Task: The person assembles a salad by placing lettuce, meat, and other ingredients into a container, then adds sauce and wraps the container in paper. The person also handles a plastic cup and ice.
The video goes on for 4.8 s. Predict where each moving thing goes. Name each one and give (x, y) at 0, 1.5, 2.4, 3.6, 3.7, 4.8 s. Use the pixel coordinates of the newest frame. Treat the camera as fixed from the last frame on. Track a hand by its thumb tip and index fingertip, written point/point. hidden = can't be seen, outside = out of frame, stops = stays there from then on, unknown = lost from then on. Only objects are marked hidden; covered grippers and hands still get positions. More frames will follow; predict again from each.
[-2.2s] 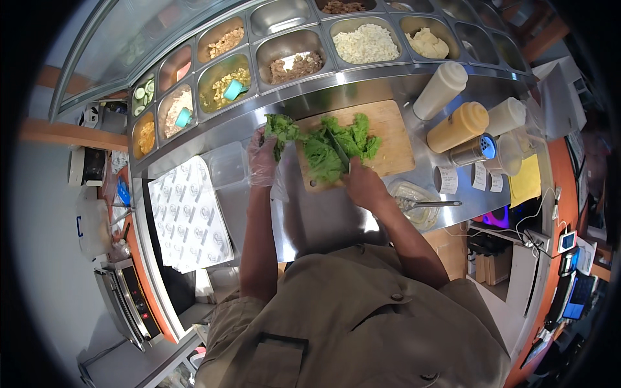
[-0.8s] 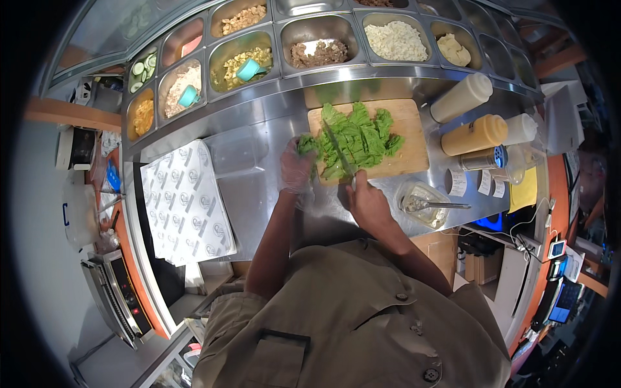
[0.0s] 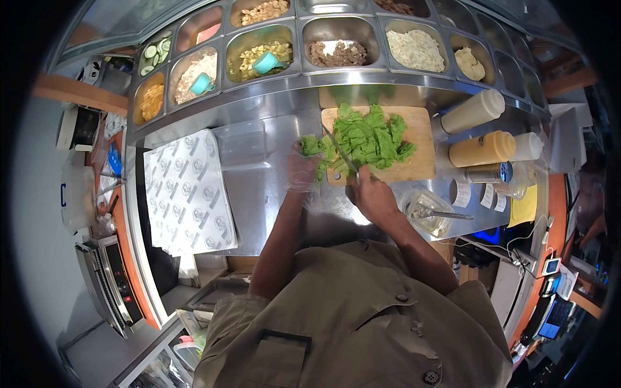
white-handled kitchen knife: (343, 157) (341, 147) (375, 199) (426, 159) (423, 159) (418, 156)
bunch of lettuce leaves: (372, 138) (372, 138) (372, 138) (354, 122) (343, 123) (239, 142)
lettuce leaf ends: (314, 149) (137, 277) hidden hidden hidden hidden
left hand: (321, 153)/(311, 139) (140, 277)/(125, 271) (136, 143)/(134, 132) (359, 135)/(358, 113) (342, 139)/(337, 113) (339, 159)/(334, 133)
right hand: (354, 183)/(364, 176) (334, 166)/(345, 144) (355, 227)/(363, 228) (412, 183)/(416, 172) (410, 182)/(414, 171) (408, 186)/(414, 169)

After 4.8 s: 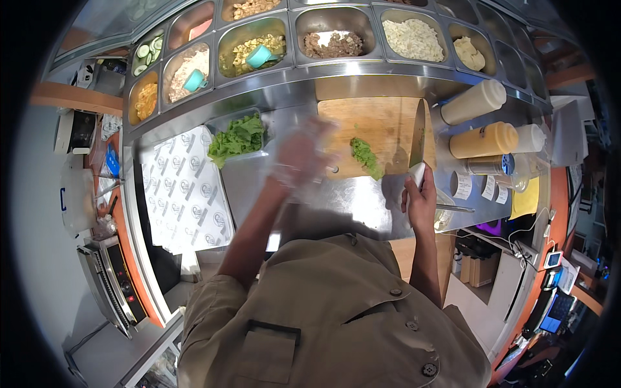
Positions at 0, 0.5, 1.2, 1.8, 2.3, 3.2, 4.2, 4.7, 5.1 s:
white-handled kitchen knife: (418, 147) (409, 140) (382, 129) (234, 192) (216, 238) (241, 223) (362, 138) (374, 139) (364, 141)
handful of lettuce leaves: hidden hidden hidden hidden (198, 349) (180, 369) (353, 140) (355, 145) (358, 134)
left hand: (337, 152)/(331, 125) (369, 168)/(376, 165) (210, 141)/(205, 128) (204, 352)/(200, 347) (199, 352)/(196, 347) (173, 378)/(170, 378) (351, 146)/(333, 119) (343, 153)/(344, 135) (341, 148)/(342, 136)
right hand: (408, 178)/(414, 161) (403, 177)/(407, 161) (379, 170)/(382, 152) (249, 230)/(246, 216) (230, 273)/(226, 262) (255, 265)/(252, 248) (378, 172)/(384, 161) (377, 162)/(384, 151) (367, 167)/(375, 159)

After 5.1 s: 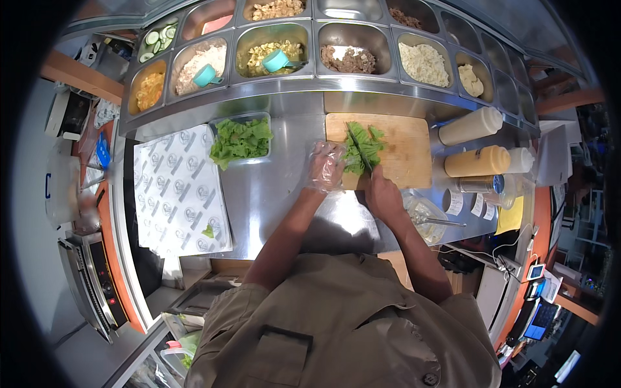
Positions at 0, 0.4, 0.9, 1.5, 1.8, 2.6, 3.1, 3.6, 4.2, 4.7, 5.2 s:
white-handled kitchen knife: (363, 155) (353, 155) (373, 154) (392, 161) (371, 156) (357, 147) (363, 160) stops
handful of lettuce leaves: (361, 148) (359, 149) (353, 145) (297, 135) (255, 135) (249, 136) (254, 141) stops
handful of cooked meat: hidden hidden hidden hidden hidden hidden hidden hidden (352, 43) (279, 80) (255, 137)
left hand: (342, 161)/(344, 149) (334, 156)/(330, 146) (339, 152)/(335, 139) (308, 143)/(305, 126) (256, 146)/(250, 126) (223, 150)/(230, 138) (314, 51)/(325, 43) (340, 65)/(345, 56) (353, 48)/(356, 47) (282, 91)/(294, 83) (251, 142)/(264, 128)
right hand: (367, 181)/(375, 174) (363, 188)/(372, 181) (376, 184)/(381, 178) (388, 190)/(392, 185) (371, 187)/(376, 178) (354, 167)/(362, 170) (338, 197)/(344, 199) (344, 208)/(349, 207) (351, 208)/(353, 205) (339, 214)/(343, 212) (309, 219)/(314, 218)

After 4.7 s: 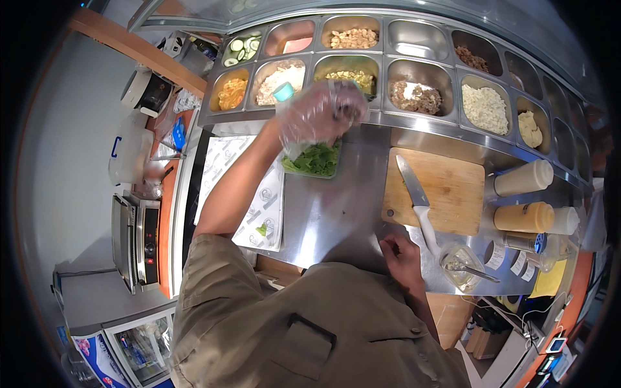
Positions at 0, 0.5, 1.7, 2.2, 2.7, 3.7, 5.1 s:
handful of cooked meat: (346, 112) (322, 157) (345, 162) (338, 159) stops
orange tomato slices: hidden hidden hidden hidden hidden (242, 90) (232, 82)
left hand: (349, 121)/(360, 115) (319, 160)/(332, 150) (344, 165)/(349, 155) (421, 105)/(426, 101) (427, 81)/(421, 76) (241, 92)/(238, 92) (228, 82)/(228, 79)
right hand: (384, 243)/(387, 242) (355, 241)/(360, 241) (380, 234)/(384, 235) (395, 238)/(398, 237) (399, 234)/(401, 234) (417, 225)/(420, 224) (420, 228)/(428, 206)

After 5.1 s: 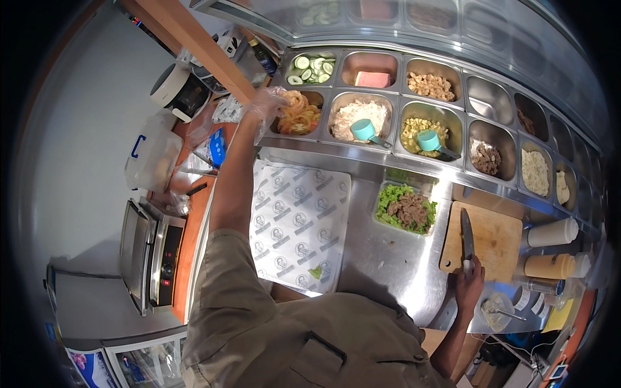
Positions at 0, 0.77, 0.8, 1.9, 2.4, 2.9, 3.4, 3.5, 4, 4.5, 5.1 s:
white-handled kitchen knife: (468, 242) (496, 264) (496, 265) (492, 259) (474, 255) (474, 245) (468, 266) (466, 258) (434, 235) (449, 244) (451, 240)
orange tomato slices: (292, 102) (465, 213) (471, 224) (468, 239) (462, 238) (467, 241) (470, 243) (464, 238) (447, 227) (425, 214) (425, 214)
left hand: (288, 102)/(287, 98) (461, 215)/(465, 203) (467, 222)/(470, 211) (460, 228)/(482, 234) (458, 246)/(464, 227) (461, 246)/(468, 232) (466, 252)/(473, 234) (460, 246)/(466, 227) (428, 222)/(431, 213) (361, 118)/(363, 113) (319, 70)/(313, 64)
right hand: (465, 275)/(475, 256) (478, 283)/(486, 279) (478, 283)/(485, 280) (472, 275)/(478, 275) (457, 274)/(465, 275) (456, 267)/(464, 266) (455, 274)/(459, 272) (450, 273)/(455, 269) (424, 254)/(434, 248) (437, 276)/(446, 270) (438, 271)/(444, 269)

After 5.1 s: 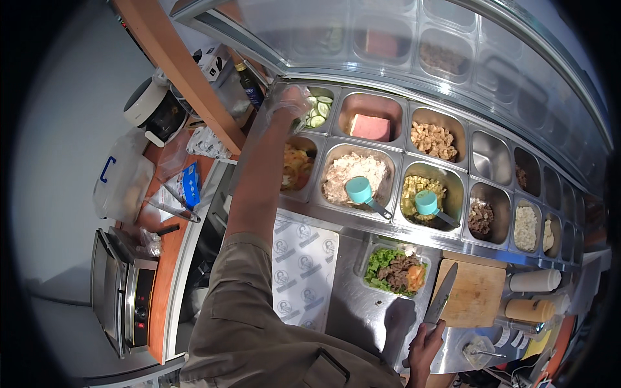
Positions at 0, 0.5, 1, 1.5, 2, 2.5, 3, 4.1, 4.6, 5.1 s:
white-handled kitchen knife: (440, 301) (446, 300) (452, 302) (471, 321) (457, 307) (456, 300) (469, 315) (455, 306) (467, 312) (447, 318)
cucumber slices: hidden (286, 87) (275, 81) (467, 294) (448, 294) (448, 295) (452, 299) (447, 297) (452, 300) (452, 300)
left hand: (309, 104)/(303, 96) (283, 87)/(282, 79) (274, 70)/(273, 69) (460, 296)/(466, 296) (443, 288)/(441, 282) (445, 288)/(444, 286) (443, 305)/(460, 298) (447, 292)/(448, 289) (450, 304)/(461, 280) (446, 312)/(461, 295)
right hand: (423, 326)/(429, 322) (430, 323)/(434, 321) (435, 328)/(440, 322) (453, 338)/(458, 334) (446, 329)/(454, 324) (447, 324)/(454, 321) (456, 334)/(460, 332) (439, 326)/(444, 327) (453, 328)/(457, 325) (440, 329)/(441, 324)

